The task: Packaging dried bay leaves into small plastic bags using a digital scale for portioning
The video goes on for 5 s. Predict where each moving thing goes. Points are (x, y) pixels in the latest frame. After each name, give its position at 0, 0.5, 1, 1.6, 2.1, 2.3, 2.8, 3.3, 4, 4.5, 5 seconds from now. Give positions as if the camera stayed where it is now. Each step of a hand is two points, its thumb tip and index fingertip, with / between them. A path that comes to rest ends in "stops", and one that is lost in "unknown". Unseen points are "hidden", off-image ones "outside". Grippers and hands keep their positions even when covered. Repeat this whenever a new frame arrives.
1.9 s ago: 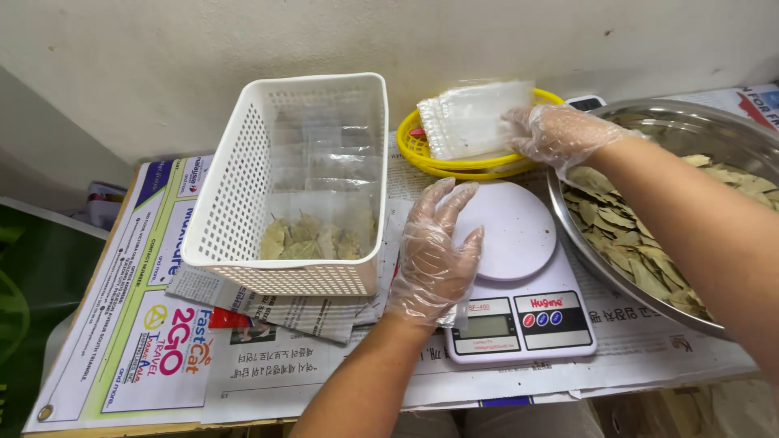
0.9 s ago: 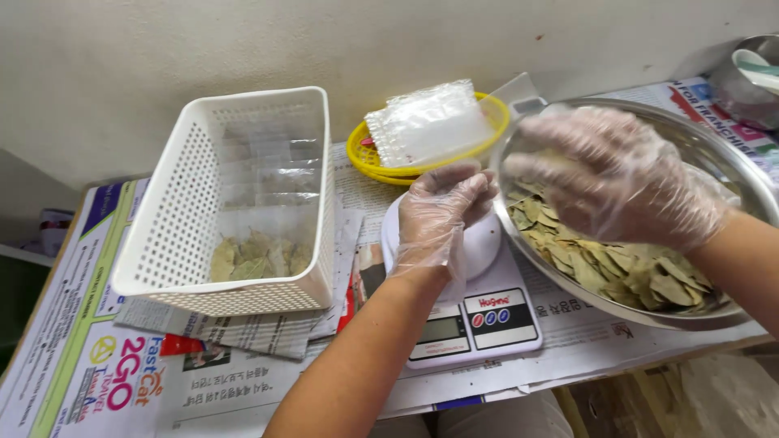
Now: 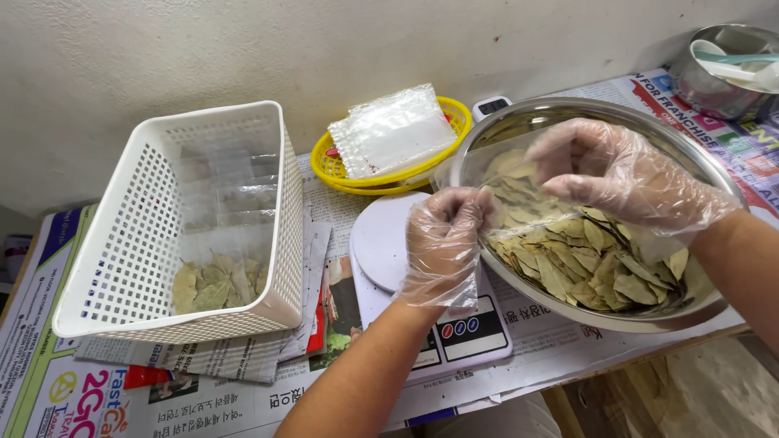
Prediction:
small clear plastic bag: (517, 185) (503, 200) (501, 187) (503, 186) (501, 189) (499, 185) (493, 153) (485, 159) (487, 158) (494, 162) (500, 166)
long brownish bay leaf: hidden hidden hidden hidden hidden hidden hidden (556, 186) (557, 75) (511, 110) (504, 119)
left hand: (487, 196)/(493, 207) (469, 190)/(466, 202) (454, 187)/(465, 204) (454, 185)/(467, 207) (451, 185)/(463, 207) (448, 184)/(459, 206) (445, 154)/(456, 169) (436, 154)/(448, 177) (434, 155)/(444, 176) (444, 155)/(463, 156) (446, 152)/(469, 150)
right hand: (548, 187)/(539, 174) (542, 170)/(542, 213) (661, 242)/(650, 241) (628, 288)/(535, 233) (518, 194)/(527, 184) (501, 167)/(499, 144) (543, 189)/(547, 191) (546, 168)/(514, 134) (581, 75)/(596, 55) (538, 124)/(542, 101) (537, 126)/(547, 103)

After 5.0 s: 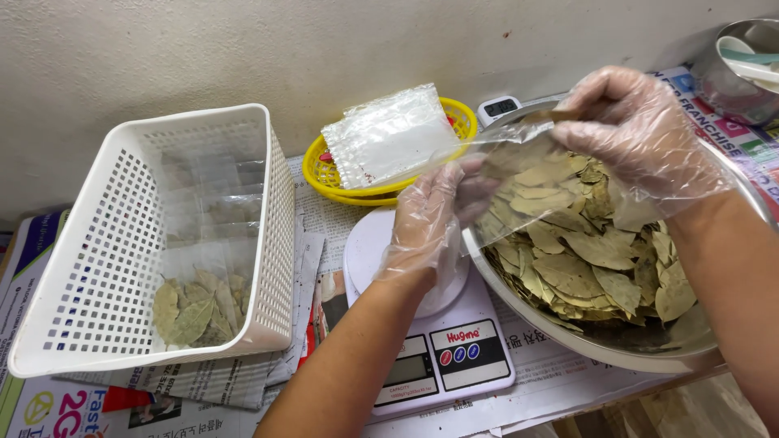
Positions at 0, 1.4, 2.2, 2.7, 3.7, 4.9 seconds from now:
small clear plastic bag: (514, 180) (514, 187) (501, 188) (503, 167) (509, 169) (503, 186)
long brownish bay leaf: (521, 129) (505, 147) (479, 168) (471, 165) stops
few dried bay leaves: hidden hidden hidden hidden (580, 116) (500, 201)
left hand: (455, 164)/(480, 161) (482, 183)/(491, 162) (493, 192)/(501, 161) (478, 181)/(487, 169) stops
right hand: (557, 139)/(570, 113) (538, 144)/(546, 132) (512, 158)/(500, 154) (539, 220)/(525, 201) (578, 122)/(575, 117) (519, 208)/(495, 193)

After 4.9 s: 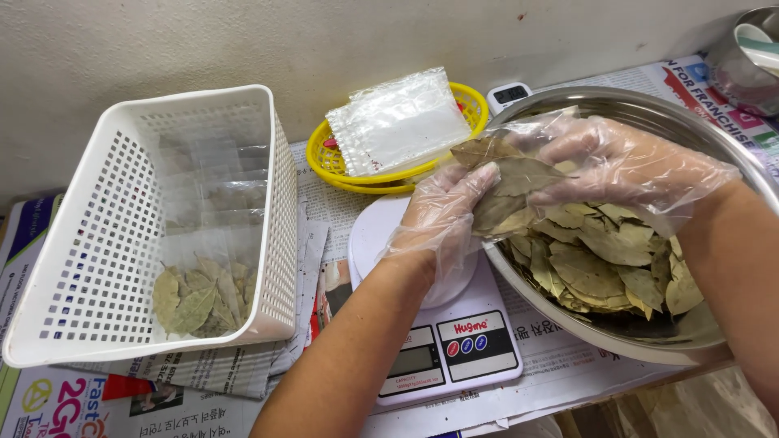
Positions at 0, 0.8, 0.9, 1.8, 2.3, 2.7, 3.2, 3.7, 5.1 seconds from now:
small clear plastic bag: (517, 176) (510, 160) (508, 158) (510, 159) (522, 175) (512, 176) (503, 165) (509, 166) (517, 187)
long brownish bay leaf: (487, 151) (467, 148) (465, 147) (468, 143) (479, 146) (474, 153) (460, 151) (463, 151) (474, 159)
few dried bay leaves: (514, 192) (505, 185) (503, 183) (505, 181) (509, 194) (510, 198) (499, 191) (500, 195) (501, 212)
small dried bay leaf: hidden hidden hidden (601, 73) (528, 136) (507, 148) hidden hidden hidden
left hand: (495, 169)/(504, 155) (474, 160)/(481, 170) (471, 159)/(476, 167) (471, 154)/(481, 159) (487, 163)/(501, 160) (499, 173)/(508, 158) (481, 162)/(496, 143) (483, 161)/(499, 141) (492, 168)/(501, 141)
right hand: (536, 200)/(509, 183) (549, 211)/(534, 189) (546, 206)/(540, 182) (604, 73)/(616, 74) (530, 138)/(518, 126) (519, 145)/(514, 118) (540, 137)/(535, 150) (550, 169)/(536, 158) (534, 175)/(534, 173)

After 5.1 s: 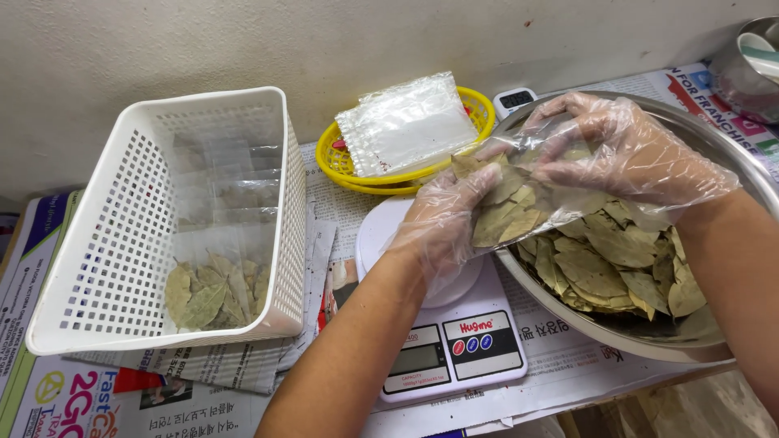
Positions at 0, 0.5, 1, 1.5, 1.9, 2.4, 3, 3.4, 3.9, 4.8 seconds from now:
small clear plastic bag: (523, 189) (503, 173) (413, 222) (410, 265) (410, 265) (416, 252) (399, 250) (394, 249) (182, 274) (222, 278)
few dried bay leaves: (508, 213) (508, 199) (420, 238) (421, 271) (421, 271) (424, 262) (407, 265) (399, 257) (175, 304) (228, 302)
left hand: (498, 170)/(507, 144) (487, 168)/(487, 127) (399, 272)/(313, 189) (381, 278)/(330, 206) (393, 273)/(329, 203) (434, 301)/(362, 205) (419, 285)/(310, 211) (405, 272)/(295, 212) (409, 267)/(389, 253) (399, 279)/(367, 222)
right hand: (539, 177)/(539, 176) (544, 165)/(522, 127) (435, 180)/(394, 160) (439, 171)/(445, 160) (442, 184)/(456, 187) (425, 209)/(436, 191) (443, 204)/(424, 181) (428, 211)/(433, 218) (198, 248)/(194, 245) (420, 108)/(397, 85)

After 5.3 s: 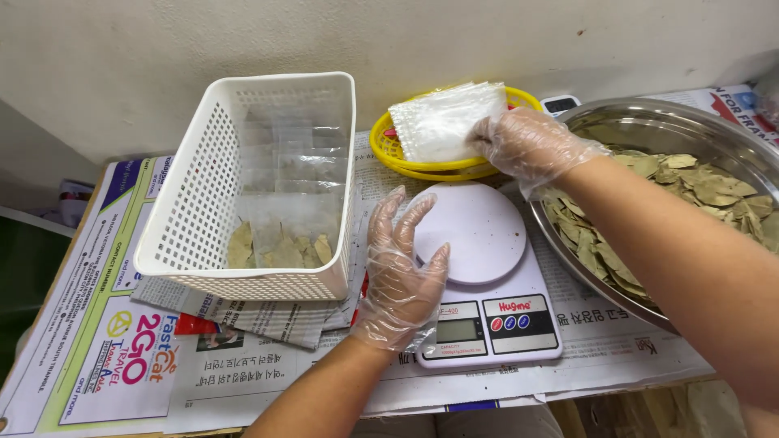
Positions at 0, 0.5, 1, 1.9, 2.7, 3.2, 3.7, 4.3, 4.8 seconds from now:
small clear plastic bag: (450, 124) (548, 123) (579, 150) (572, 158) (577, 163) (572, 162) (578, 158) (571, 158) (592, 153)
small bunch of dried bay leaves: hidden hidden hidden hidden hidden (644, 168) (662, 115) (648, 117) (597, 141)
left hand: (443, 247)/(430, 197) (528, 211)/(451, 130) (562, 172)/(543, 147) (535, 167)/(538, 174) (541, 164)/(539, 175) (530, 163)/(531, 172) (534, 162)/(534, 171) (532, 163)/(531, 171) (564, 174)/(559, 143)
right hand: (473, 148)/(468, 146) (547, 122)/(546, 113) (616, 147)/(607, 132) (625, 252)/(616, 238) (584, 198)/(599, 173) (648, 151)/(653, 120) (678, 113)/(705, 98) (667, 118)/(698, 98) (647, 141)/(656, 136)

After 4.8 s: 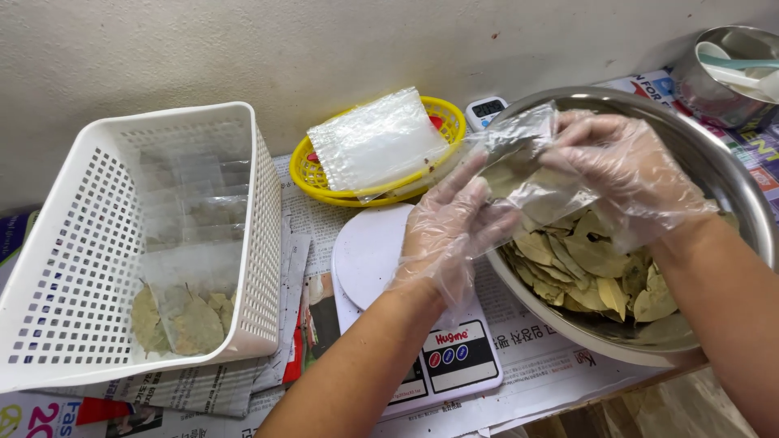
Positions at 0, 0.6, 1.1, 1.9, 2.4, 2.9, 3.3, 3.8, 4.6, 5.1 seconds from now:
small clear plastic bag: (511, 168) (517, 181) (513, 178) (505, 191) (489, 171) (494, 172) (494, 171) (496, 170) (496, 171) (498, 180)
small bunch of dried bay leaves: (517, 152) (502, 161) (489, 163) (478, 182) (466, 167) (469, 165) (470, 165) (472, 162) (475, 165) (478, 171)
broad green bay leaf: hidden hidden hidden hidden hidden hidden (580, 93) (587, 88) (509, 167) (496, 192)
left hand: (486, 191)/(481, 156) (501, 199)/(497, 172) (495, 201)/(502, 172) (447, 170)/(482, 172) (415, 162)/(481, 172) (429, 170)/(469, 162) (432, 171)/(471, 165) (433, 172)/(472, 166) (438, 171)/(465, 164) (442, 170)/(467, 159)
right hand: (565, 150)/(574, 143) (535, 142)/(553, 142) (529, 149)/(517, 146) (541, 141)/(543, 136) (515, 198)/(510, 186) (563, 152)/(566, 148) (613, 83)/(640, 81) (623, 83)/(650, 76) (540, 148)/(550, 139) (509, 182)/(511, 178)

